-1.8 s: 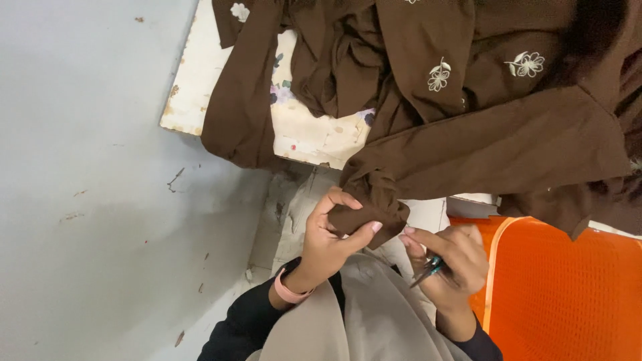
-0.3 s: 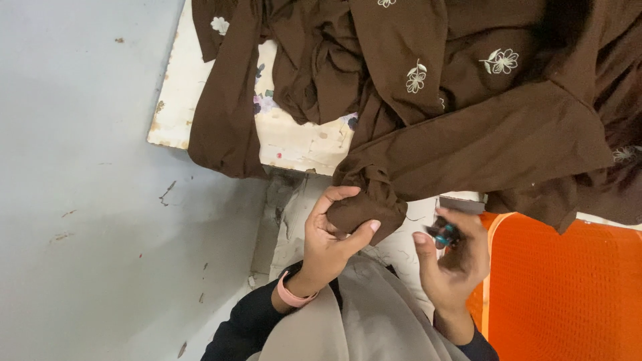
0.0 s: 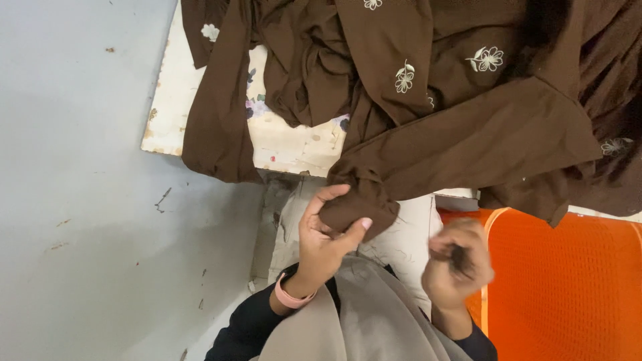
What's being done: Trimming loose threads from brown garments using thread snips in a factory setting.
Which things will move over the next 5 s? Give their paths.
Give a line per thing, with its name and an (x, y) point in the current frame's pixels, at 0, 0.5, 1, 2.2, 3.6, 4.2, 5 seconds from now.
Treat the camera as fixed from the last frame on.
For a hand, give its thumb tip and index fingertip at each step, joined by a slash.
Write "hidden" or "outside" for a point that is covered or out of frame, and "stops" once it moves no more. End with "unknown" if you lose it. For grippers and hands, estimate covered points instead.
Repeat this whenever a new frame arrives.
black and teal thread snips: (458, 258) (421, 228) (425, 231) (423, 244) (417, 235) (415, 237) (454, 206)
brown embroidered blouse: (461, 108) (466, 108) (463, 109) (463, 112) (464, 113) (464, 112) (484, 107)
left hand: (366, 221)/(352, 191) (360, 219)/(345, 184) (373, 228)/(346, 195) (379, 239)/(360, 205) (375, 237)/(354, 201) (374, 239)/(354, 208) (370, 192)/(381, 187)
right hand: (440, 236)/(435, 239) (403, 225)/(413, 217) (402, 236)/(418, 218) (405, 234)/(402, 238) (403, 236)/(413, 228) (402, 234)/(408, 232) (428, 192)/(421, 212)

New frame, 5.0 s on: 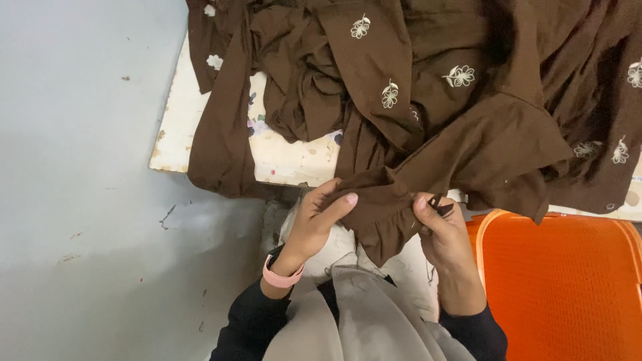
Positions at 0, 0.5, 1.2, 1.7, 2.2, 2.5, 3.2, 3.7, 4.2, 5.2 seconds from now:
black and teal thread snips: (440, 207) (463, 212) (564, 237) (537, 232) (510, 195) (510, 192) (586, 128) hidden hidden hidden
brown embroidered blouse: (456, 115) (453, 104) (441, 58) (450, 49) (424, 63) (426, 65) (443, 67) (437, 72) (474, 71) (482, 77)
left hand: (362, 193)/(372, 189) (212, 151)/(221, 139) outside (351, 129)/(348, 132) (317, 166)/(297, 166) (301, 153)/(311, 144) (186, 99)/(173, 98) (296, 164)/(299, 166) (321, 144)/(343, 108) (330, 127)/(314, 98)
right hand: (416, 195)/(412, 214) (438, 206)/(429, 205) (535, 219)/(522, 220) (511, 210)/(518, 206) (513, 193)/(513, 162) (518, 178)/(519, 166) (554, 105)/(559, 97) outside outside outside

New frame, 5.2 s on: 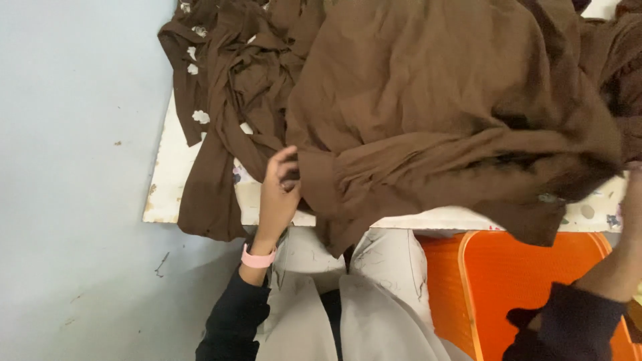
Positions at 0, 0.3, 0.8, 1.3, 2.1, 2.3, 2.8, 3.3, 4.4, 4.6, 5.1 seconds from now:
black and teal thread snips: hidden (553, 203) (407, 241) (439, 234) (429, 230) (439, 226) (439, 226) (454, 231) (439, 228) (434, 245) (493, 271)
brown embroidered blouse: (441, 110) (431, 109) (426, 116) (435, 109) (450, 107) (446, 104) (446, 107) (450, 105) (447, 101) (448, 96) (456, 98)
left hand: (308, 172)/(292, 145) (287, 184)/(283, 170) (354, 209)/(344, 230) (385, 206)/(363, 221) (396, 220)/(391, 225) (396, 222)/(398, 220) (402, 232)/(400, 229) (400, 225)/(402, 228) (385, 205)/(379, 213) (402, 217)/(402, 209) (392, 202)/(387, 186)
right hand: (621, 168)/(615, 197) (536, 197)/(541, 192) (382, 237)/(398, 217) (418, 234)/(437, 222) (413, 227)/(418, 220) (421, 229)/(430, 213) (424, 228)/(431, 219) (427, 230)/(443, 214) (413, 216)/(430, 206) (414, 216)/(417, 210) (478, 244)/(460, 248)

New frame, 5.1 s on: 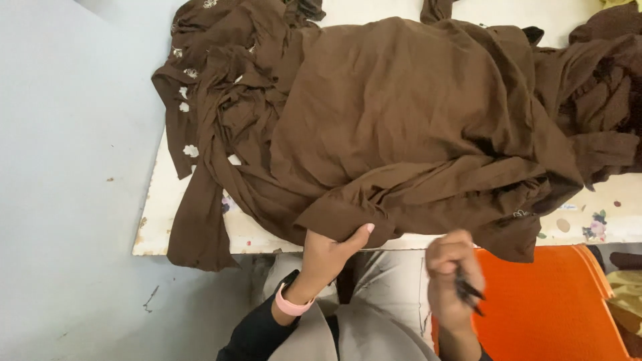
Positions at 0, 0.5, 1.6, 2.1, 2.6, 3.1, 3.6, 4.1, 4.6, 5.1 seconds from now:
black and teal thread snips: (465, 288) (403, 275) (408, 277) (438, 271) (418, 249) (431, 247) (423, 245) (443, 253) (390, 308) (391, 244)
brown embroidered blouse: (419, 130) (424, 135) (412, 133) (405, 132) (408, 133) (406, 132) (404, 134) (408, 137) (405, 135) (398, 136)
left hand: (370, 226)/(365, 212) (383, 246)/(385, 243) (370, 225)/(365, 226) (374, 226)/(365, 233) (383, 234)/(380, 238) (381, 233)/(373, 233) (380, 233)/(376, 229) (373, 238)/(362, 216) (374, 234)/(364, 235) (373, 241)/(356, 262)
right hand: (449, 262)/(436, 267) (403, 238)/(397, 237) (380, 260)/(378, 254) (403, 257)/(422, 243) (411, 246)/(415, 244) (417, 245)/(422, 238) (413, 243)/(414, 238) (408, 237)/(417, 229) (376, 302)/(368, 283) (393, 243)/(391, 239)

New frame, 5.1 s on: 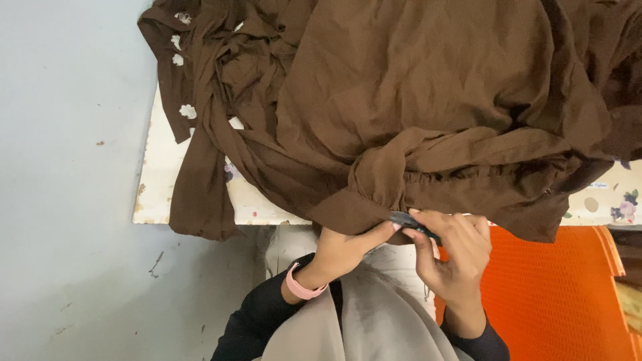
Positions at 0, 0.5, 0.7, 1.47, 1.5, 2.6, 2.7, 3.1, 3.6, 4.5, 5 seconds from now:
black and teal thread snips: (413, 225) (423, 227) (416, 253) (408, 254) (417, 252) (437, 246) (438, 247) (441, 258) (463, 259) (422, 224) (422, 224)
left hand: (394, 220)/(374, 242) (396, 221)/(395, 224) (394, 228)/(396, 221) (385, 227)/(380, 220) (387, 221)/(383, 214) (384, 224)/(380, 200) (384, 221)/(377, 203) (402, 231)/(395, 234) (385, 212)/(366, 227) (391, 222)/(392, 223) (390, 224)/(390, 222)
right hand: (416, 223)/(414, 219) (416, 227)/(424, 219) (405, 225)/(408, 222) (405, 219)/(395, 224) (407, 221)/(397, 227) (412, 221)/(420, 224) (415, 223)/(422, 227) (421, 228)/(424, 219) (429, 237)/(436, 232) (416, 221)/(419, 222) (407, 222)/(414, 214)

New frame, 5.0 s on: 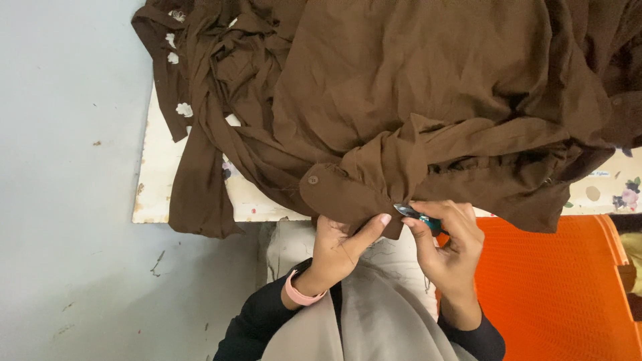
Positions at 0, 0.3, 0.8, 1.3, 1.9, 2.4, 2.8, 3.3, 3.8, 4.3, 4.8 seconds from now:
black and teal thread snips: (419, 218) (435, 222) (409, 258) (417, 265) (435, 252) (407, 256) (447, 274) (434, 264) (400, 264) (407, 259) (412, 250)
left hand: (387, 218)/(387, 216) (386, 220)/(380, 218) (391, 231)/(393, 214) (396, 234)/(396, 219) (390, 222)/(369, 181) (392, 231)/(385, 196) (385, 220)/(382, 214) (392, 232)/(394, 223) (387, 237)/(389, 222) (394, 231)/(392, 211) (361, 215)/(363, 211)
right hand: (404, 215)/(411, 207) (411, 217)/(428, 207) (424, 216)/(416, 221) (417, 221)/(416, 219) (412, 223)/(411, 224) (407, 221)/(402, 224) (423, 239)/(422, 237) (433, 232)/(424, 232) (408, 224)/(402, 223) (399, 221)/(399, 221) (390, 218)/(394, 220)

